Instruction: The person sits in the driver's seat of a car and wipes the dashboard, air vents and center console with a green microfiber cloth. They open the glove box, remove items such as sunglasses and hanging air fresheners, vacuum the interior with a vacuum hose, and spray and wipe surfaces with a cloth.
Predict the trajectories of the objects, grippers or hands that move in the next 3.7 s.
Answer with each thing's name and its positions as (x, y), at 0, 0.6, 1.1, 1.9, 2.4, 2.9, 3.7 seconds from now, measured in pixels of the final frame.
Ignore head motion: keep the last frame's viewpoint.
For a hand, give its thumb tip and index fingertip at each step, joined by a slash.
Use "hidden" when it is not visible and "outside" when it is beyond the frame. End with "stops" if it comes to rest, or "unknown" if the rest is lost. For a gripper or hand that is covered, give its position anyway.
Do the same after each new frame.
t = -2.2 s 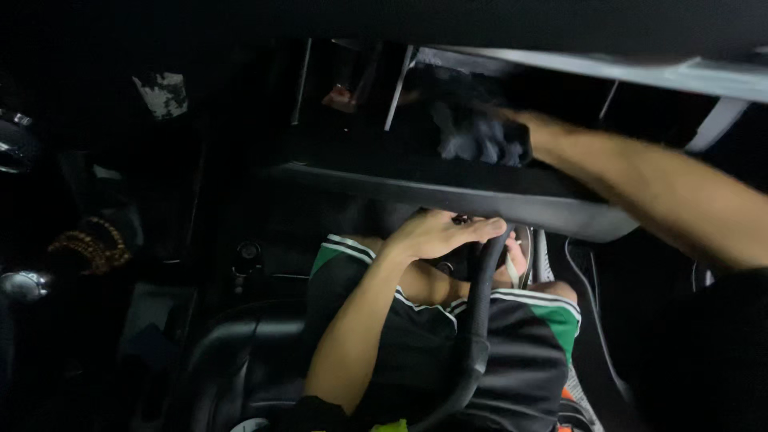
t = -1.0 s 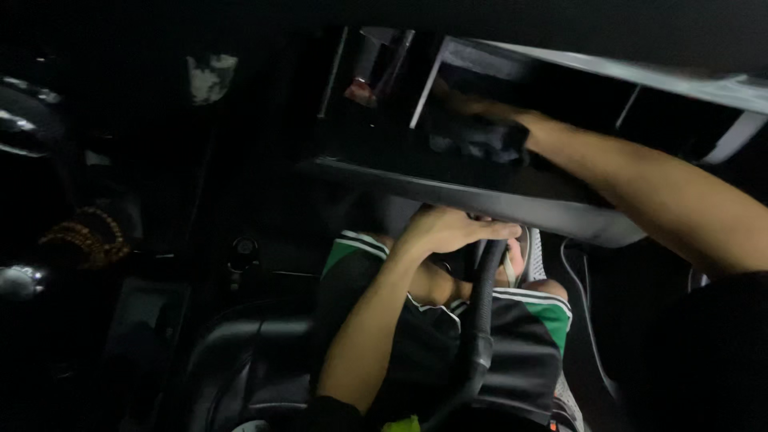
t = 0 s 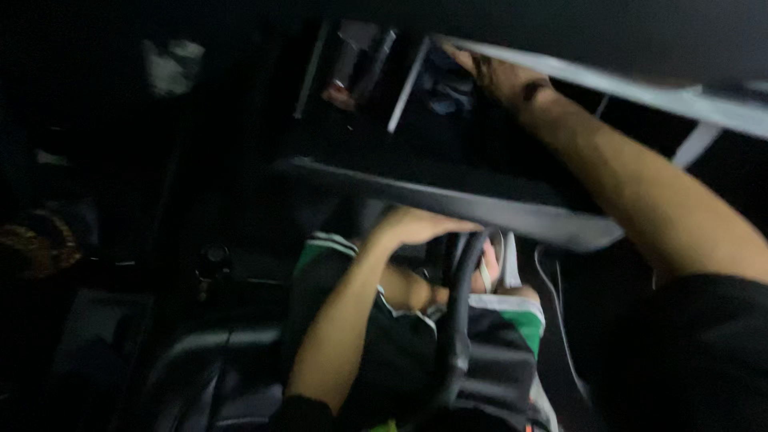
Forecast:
dark blue cloth: (449, 86) (464, 88) (464, 101) (463, 121) (441, 115) (436, 99) (435, 117)
left hand: (479, 229)/(473, 211) (486, 241)/(468, 228) (487, 243)/(462, 234) (486, 261)/(447, 245) (479, 255)/(447, 245) (485, 251)/(449, 246) (482, 247)/(475, 236)
right hand: (478, 61)/(450, 26) (507, 86)/(487, 34) unknown

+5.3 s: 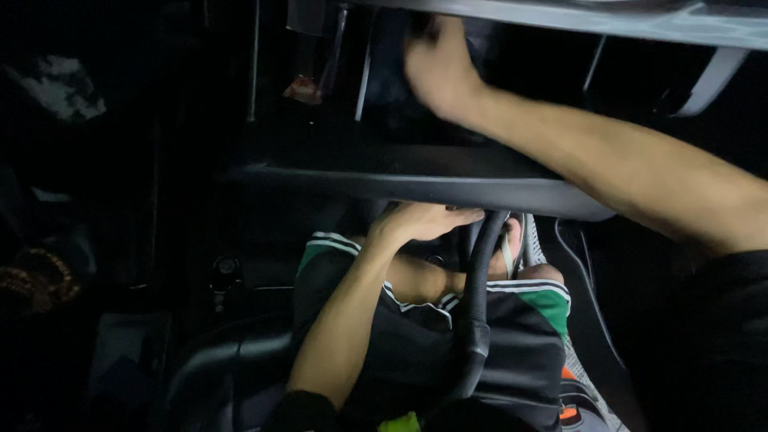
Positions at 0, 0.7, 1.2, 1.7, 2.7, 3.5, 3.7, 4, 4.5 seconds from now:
dark blue cloth: (396, 72) (475, 66) (558, 71) (493, 101) (434, 62) (406, 106) (434, 122) (616, 187) (532, 118)
left hand: (485, 212)/(474, 197) (464, 205)/(446, 203) (463, 204)/(453, 193) (492, 217)/(479, 202) (484, 221)/(477, 197) (474, 209)/(465, 199) (459, 204)/(452, 202) (479, 211)/(470, 200) (470, 192)/(466, 180)
right hand: (412, 25)/outside (510, 74)/(477, 43) (555, 81)/(556, 60) (456, 76)/(468, 42) (452, 76)/(465, 58) (441, 117)/(438, 102) (480, 169)/(479, 165) (620, 285)/(613, 267) (505, 140)/(501, 132)

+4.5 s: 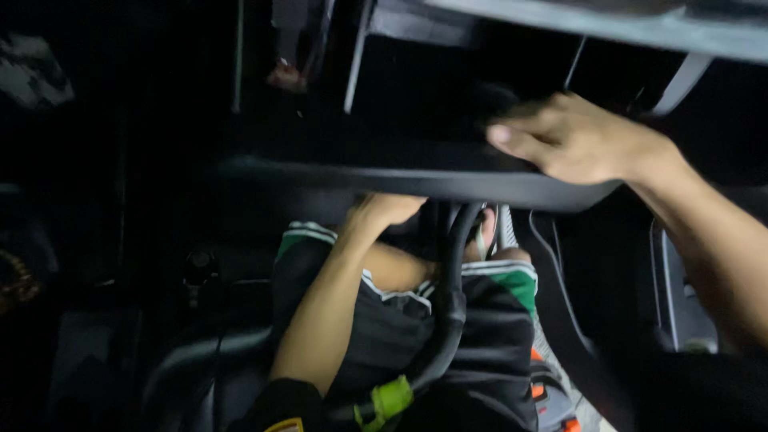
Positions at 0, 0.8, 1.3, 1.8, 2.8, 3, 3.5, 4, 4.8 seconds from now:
dark blue cloth: (498, 110) (399, 61) (419, 62) (449, 49) (558, 67) (549, 78) (500, 105) (544, 381) (671, 261)
black hair tie with shiny ornament: hidden hidden hidden hidden hidden hidden (432, 196) (433, 223) (357, 164)
left hand: (442, 180)/(438, 168) (436, 195)/(431, 191) (441, 193)/(435, 196) (427, 189)/(423, 192) (428, 179)/(424, 184) (436, 182)/(429, 179) (448, 179)/(439, 195) (434, 228)/(446, 227) (371, 162)/(383, 139)
right hand: (474, 132)/(470, 123) (389, 68)/(380, 26) (445, 83)/(430, 31) (467, 92)/(462, 54) (577, 91)/(565, 47) (551, 91)/(551, 39) (529, 103)/(530, 61) (553, 354)/(531, 333) (652, 299)/(671, 274)

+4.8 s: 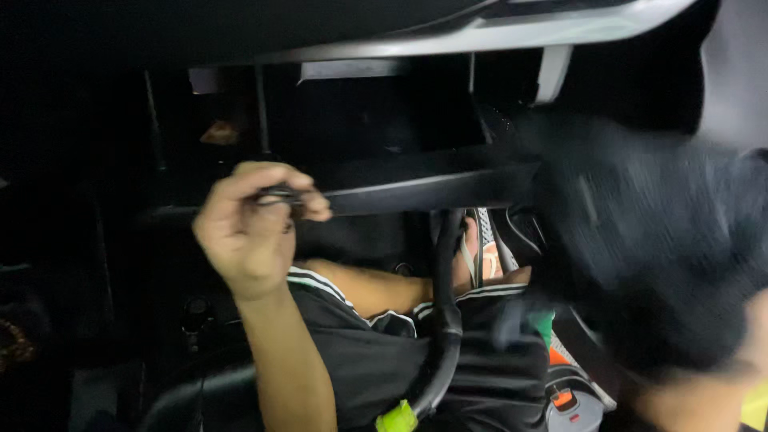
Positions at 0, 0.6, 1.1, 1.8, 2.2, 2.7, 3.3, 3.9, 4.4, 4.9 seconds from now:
dark blue cloth: (636, 240) (350, 121) (354, 133) (546, 184) (501, 358) (459, 344) (459, 340) (459, 344) (454, 344) (451, 341)
black hair tie with shiny ornament: (283, 196) (303, 212) (304, 219) (371, 62) (352, 84) stops
bunch of cosmetics (clear spray bottle, purple box, pink tube): (218, 106) (218, 106) (218, 106) (218, 106) hidden hidden hidden (201, 111) (196, 144) outside
left hand: (284, 192)/(289, 168) (297, 208)/(302, 184) (300, 211)/(305, 189) (381, 107)/(389, 71) (238, 73)/(241, 47) (202, 59)/(195, 37) (208, 20)/(190, 26) (199, 55)/(195, 66) (193, 67)/(190, 78) outside
right hand: (623, 284)/(641, 254) (380, 129)/(370, 105) (390, 137)/(385, 108) (600, 205)/(591, 182) (555, 362)/(541, 348) (446, 366)/(435, 349) (445, 345)/(435, 332) (445, 341)/(432, 333) (439, 335)/(427, 329) (453, 314)/(439, 297)

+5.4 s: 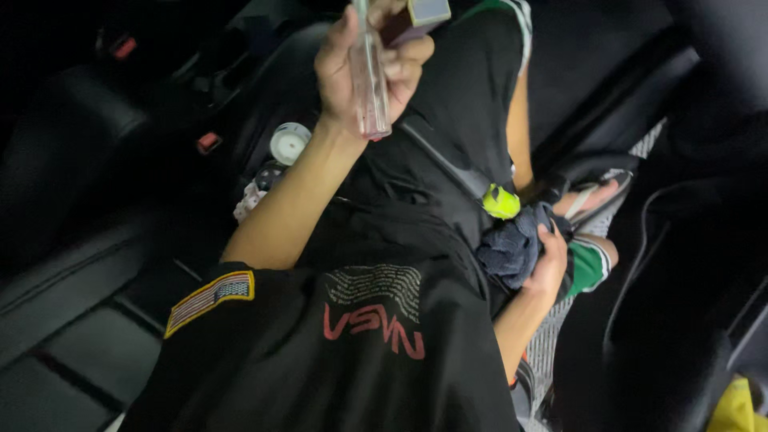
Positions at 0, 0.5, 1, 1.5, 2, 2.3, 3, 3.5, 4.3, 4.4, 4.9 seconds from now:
dark blue cloth: (516, 246) (513, 248) (508, 251) (498, 261) (494, 265) (497, 259) (501, 250) (502, 246) (550, 270) (538, 268) (688, 292)
bunch of cosmetics (clear spray bottle, purple box, pink tube): (379, 62) (406, 17) outside outside outside outside outside outside outside outside (343, 23)
left hand: (340, 12)/(376, 23) outside outside outside outside outside outside outside outside outside (329, 16)/(345, 4)
right hand: (542, 230)/(537, 211) (542, 231)/(538, 212) (533, 232)/(531, 219) (522, 251)/(516, 235) (518, 249)/(514, 238) (520, 245)/(515, 231) (527, 235)/(521, 222) (531, 230)/(526, 216) (611, 266)/(602, 249) (635, 276)/(627, 259) outside

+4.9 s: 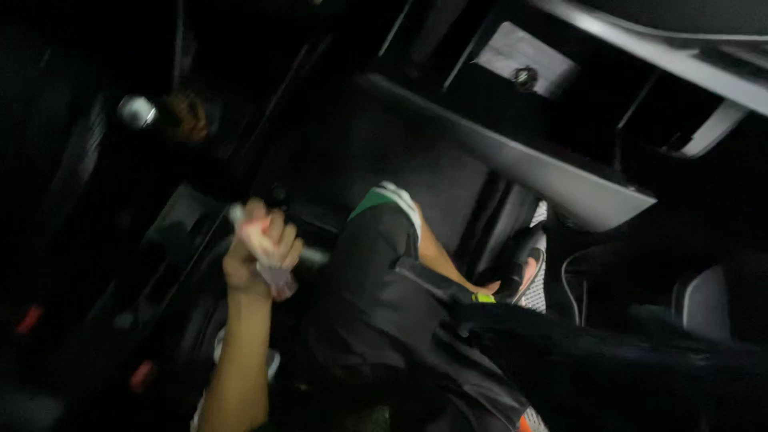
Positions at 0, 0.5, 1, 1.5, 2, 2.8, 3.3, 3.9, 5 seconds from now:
dark blue cloth: (624, 354) (526, 151) (495, 159) (502, 172) (446, 119) (426, 126) (428, 129) (420, 107) (489, 104)
bunch of cosmetics (clear spray bottle, purple box, pink tube): (263, 250) (257, 258) (263, 271) (266, 267) (267, 267) (262, 258) (265, 259) (267, 255) (266, 263)
left hand: (248, 242)/(258, 224) (248, 256)/(268, 254) (265, 280)/(276, 263) (265, 275)/(279, 258) (269, 279)/(279, 258) (247, 257)/(275, 245) (246, 243)/(277, 245) (250, 247)/(282, 236) (266, 261)/(281, 242)
right hand: (706, 396)/(689, 365) (534, 123)/(551, 108) (563, 131)/(567, 134) (562, 116)/(557, 116) (479, 83)/(469, 54) (433, 76)/(428, 60) (419, 74)/(424, 60) (437, 81)/(467, 33) (451, 138)/(473, 134)

